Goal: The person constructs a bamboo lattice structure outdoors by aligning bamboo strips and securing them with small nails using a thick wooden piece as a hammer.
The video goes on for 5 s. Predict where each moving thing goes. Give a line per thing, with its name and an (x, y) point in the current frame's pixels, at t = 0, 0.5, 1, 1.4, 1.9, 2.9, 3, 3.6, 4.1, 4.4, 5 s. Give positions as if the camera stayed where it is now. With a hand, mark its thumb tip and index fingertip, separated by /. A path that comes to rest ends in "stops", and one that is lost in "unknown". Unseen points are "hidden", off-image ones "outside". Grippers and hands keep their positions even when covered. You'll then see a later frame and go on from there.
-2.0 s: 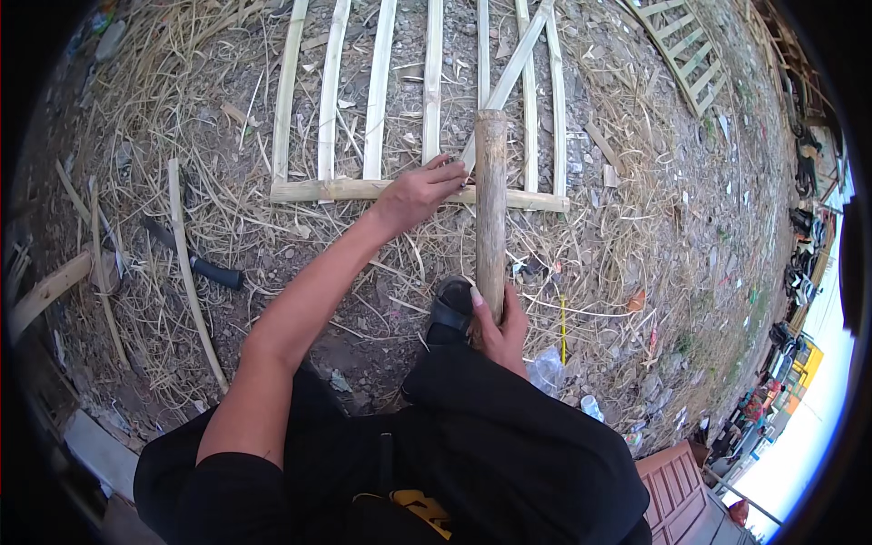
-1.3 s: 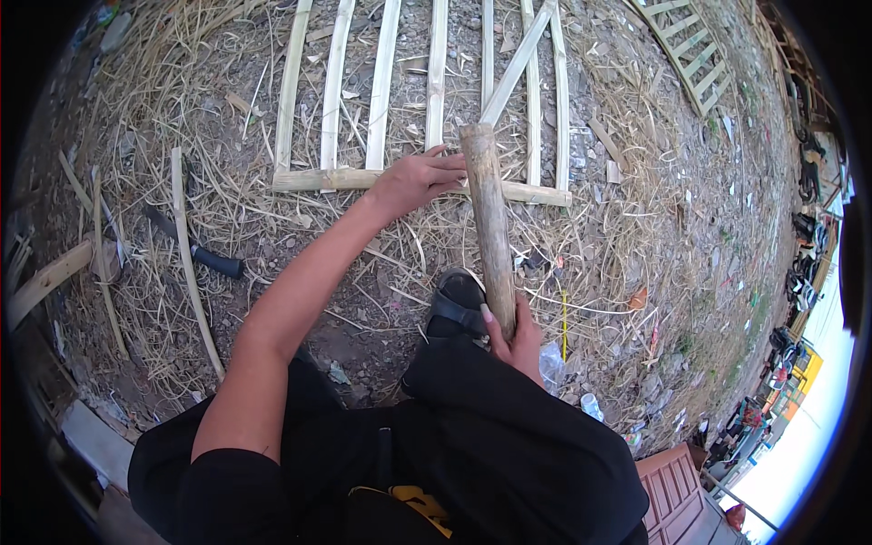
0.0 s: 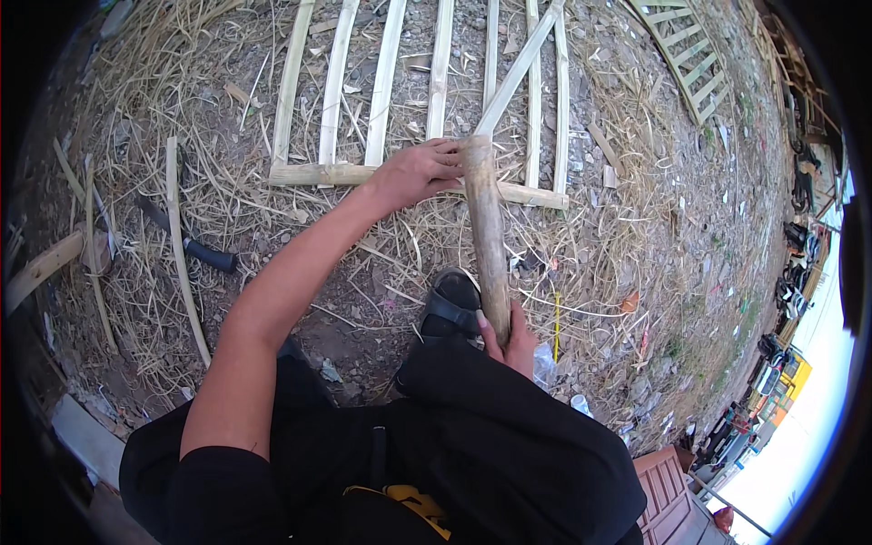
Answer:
thick wooden log: (488, 238) (514, 237) (543, 228) (538, 230) (543, 223) (558, 44) (552, 36) (544, 17) (550, 15) (548, 37) (535, 71)
loose bamboo strip: (512, 79) (512, 90) (507, 93) (504, 98) (523, 75) (544, 65) (540, 66) (529, 74) (533, 70) (538, 62) (530, 64)
left hand: (455, 188)/(464, 172) (455, 188)/(465, 172) (456, 193)/(467, 171) (456, 204)/(460, 178) (464, 191)/(463, 175) (432, 217)/(441, 199) (433, 217)/(438, 199) (417, 225)/(434, 204) (413, 228)/(437, 208) (414, 224)/(445, 208) (415, 222)/(444, 212)
right hand: (483, 320)/(505, 299) (497, 329)/(515, 312) (503, 326)/(526, 304) (512, 329)/(532, 307) (522, 276)/(529, 267) (537, 33)/(566, 50) (530, 31)/(560, 46) (520, 32)/(545, 40) (527, 35)/(547, 42) (528, 38)/(551, 49) (533, 43)/(555, 55)

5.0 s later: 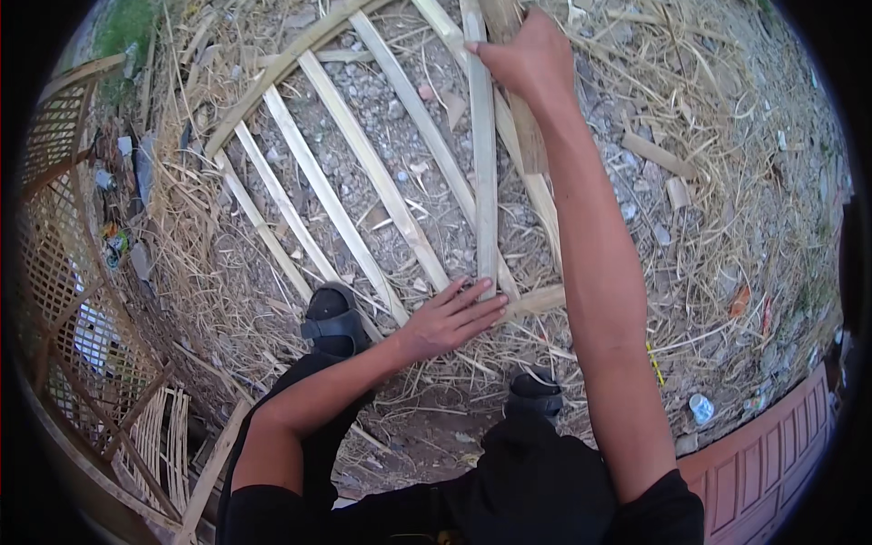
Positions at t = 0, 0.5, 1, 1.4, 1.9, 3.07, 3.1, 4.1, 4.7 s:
thick wooden log: (515, 82) (536, 179) (485, 45) (487, 34) (517, 71) (583, 319) (582, 320) (442, 356) (461, 353)
loose bamboo strip: (484, 136) (484, 172) (489, 160) (498, 173) (498, 168) (501, 209) (501, 209) (484, 223) (489, 188)
left hand: (479, 330)/(500, 314) (479, 332)/(500, 307) (477, 328)/(493, 309) (481, 325)/(494, 308) (476, 312)/(493, 293) (460, 279)/(498, 257) (459, 263)/(495, 240) (552, 202)/(584, 159) (557, 212)/(590, 168)
right hand: (482, 50)/(524, 32) (492, 74)/(528, 63) (470, 130)/(521, 97) (469, 128)/(526, 93) (491, 110)/(536, 104) (531, 376)/(551, 360) (530, 376)/(549, 360) (486, 430)/(513, 407) (486, 428)/(512, 404)

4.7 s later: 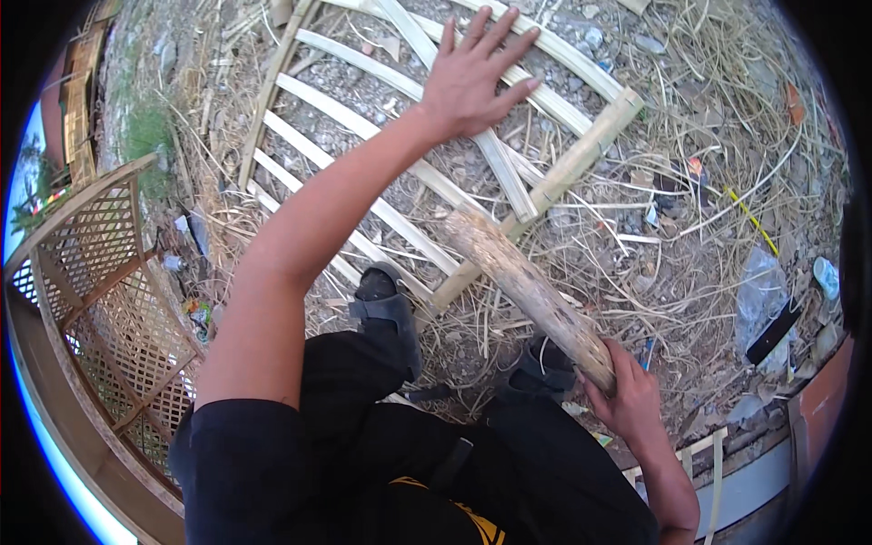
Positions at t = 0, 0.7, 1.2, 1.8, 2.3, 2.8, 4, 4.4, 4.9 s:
thick wooden log: (529, 293) (475, 323) (550, 264) (484, 291) (514, 259) (466, 278) (447, 275) (493, 282) (427, 309)
loose bamboo strip: (456, 93) (466, 112) (454, 94) (459, 97) (461, 96) hidden (462, 100) (465, 96) (458, 86)
right hand: (586, 380)/(607, 337) (573, 395)/(597, 357) (591, 372)/(620, 335) (543, 380)/(567, 342) (524, 363)/(552, 335) (515, 376)/(541, 344) (551, 390)/(589, 353) (562, 387)/(595, 360) (551, 396)/(586, 363)

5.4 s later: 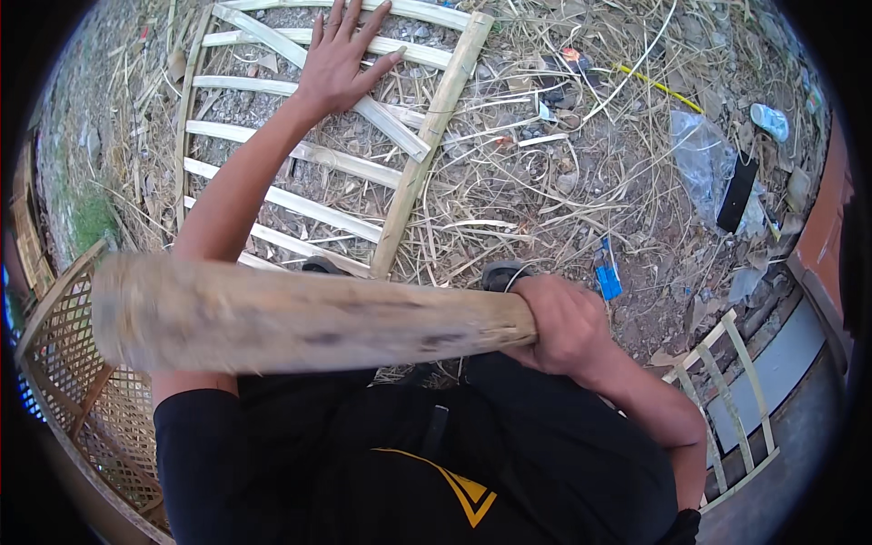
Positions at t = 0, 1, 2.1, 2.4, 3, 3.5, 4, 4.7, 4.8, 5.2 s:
thick wooden log: (313, 320) (484, 153) (446, 226) (458, 212) (393, 189) (441, 237) (449, 244) (441, 220) (417, 182) (390, 159)
loose bamboo strip: (331, 78) (332, 74) (328, 67) (328, 65) (326, 67) (324, 68) (318, 75) (317, 71) stops
right hand: (495, 323)/(519, 280) (529, 258)/(553, 240) (504, 300)/(529, 275) (509, 283)/(539, 267) (510, 283)/(545, 253) (504, 314)/(531, 293) (513, 304)/(536, 278) (514, 291)/(528, 234) (499, 267)/(502, 197) (467, 243)/(458, 173)

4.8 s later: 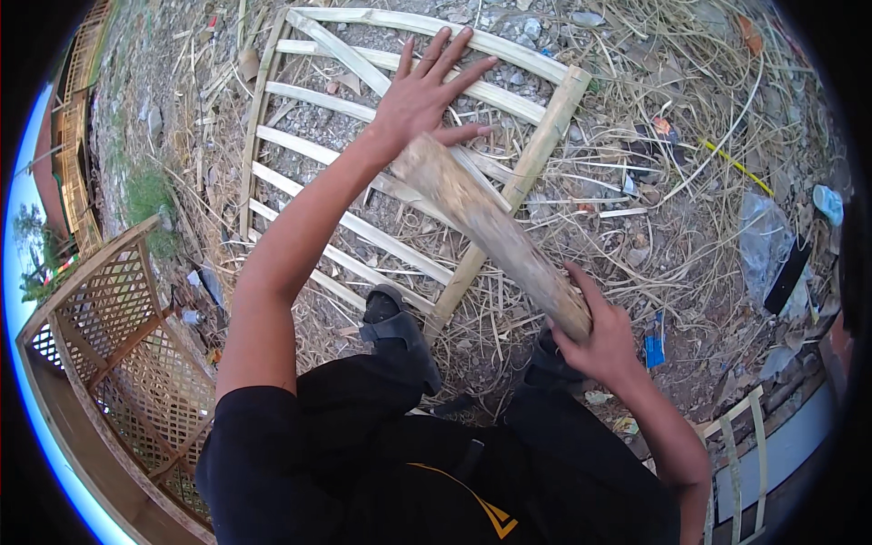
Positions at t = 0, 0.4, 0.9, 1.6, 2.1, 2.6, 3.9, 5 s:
thick wooden log: (493, 234) (470, 206) (651, 199) (630, 222) (623, 232) (611, 237) (564, 244) (475, 331)
loose bamboo strip: (405, 102) (404, 97) (409, 101) (406, 97) (404, 103) (406, 100) (406, 114) (416, 124)
left hand: (487, 131)/(497, 61) (491, 130)/(502, 61) (490, 129)/(502, 58) (415, 96)/(372, 85) (412, 100)/(372, 86) (418, 101)/(373, 85) (497, 123)/(494, 76) (510, 124)/(503, 74)
right hand: (556, 327)/(571, 262) (530, 299)/(532, 230) (609, 267)/(627, 207) (591, 300)/(604, 254) (585, 310)/(598, 263) (578, 314)/(591, 265) (570, 346)/(595, 322) (585, 379)/(609, 347)

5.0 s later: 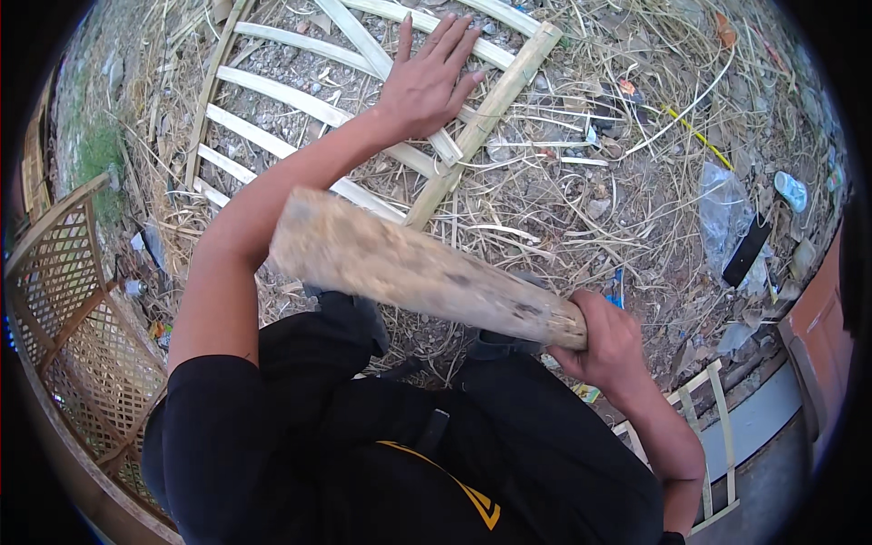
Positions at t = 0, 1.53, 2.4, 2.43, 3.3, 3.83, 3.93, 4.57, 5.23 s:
thick wooden log: (429, 277) (440, 258) (432, 247) (441, 244) (480, 220) (438, 242) (449, 250) (493, 202) (364, 365)
left hand: (477, 72)/(476, 27) (475, 81)/(487, 36) (472, 89)/(483, 39) (472, 89)/(484, 38) (473, 88)/(493, 42) (473, 93)/(493, 45) unknown
right hand: (548, 331)/(573, 294) (526, 324)/(555, 294) (513, 338)/(545, 302) (513, 336)/(545, 303) (527, 291)/(555, 273) (507, 332)/(538, 305) (508, 332)/(537, 309) (532, 291)/(561, 277) (503, 325)/(534, 292)

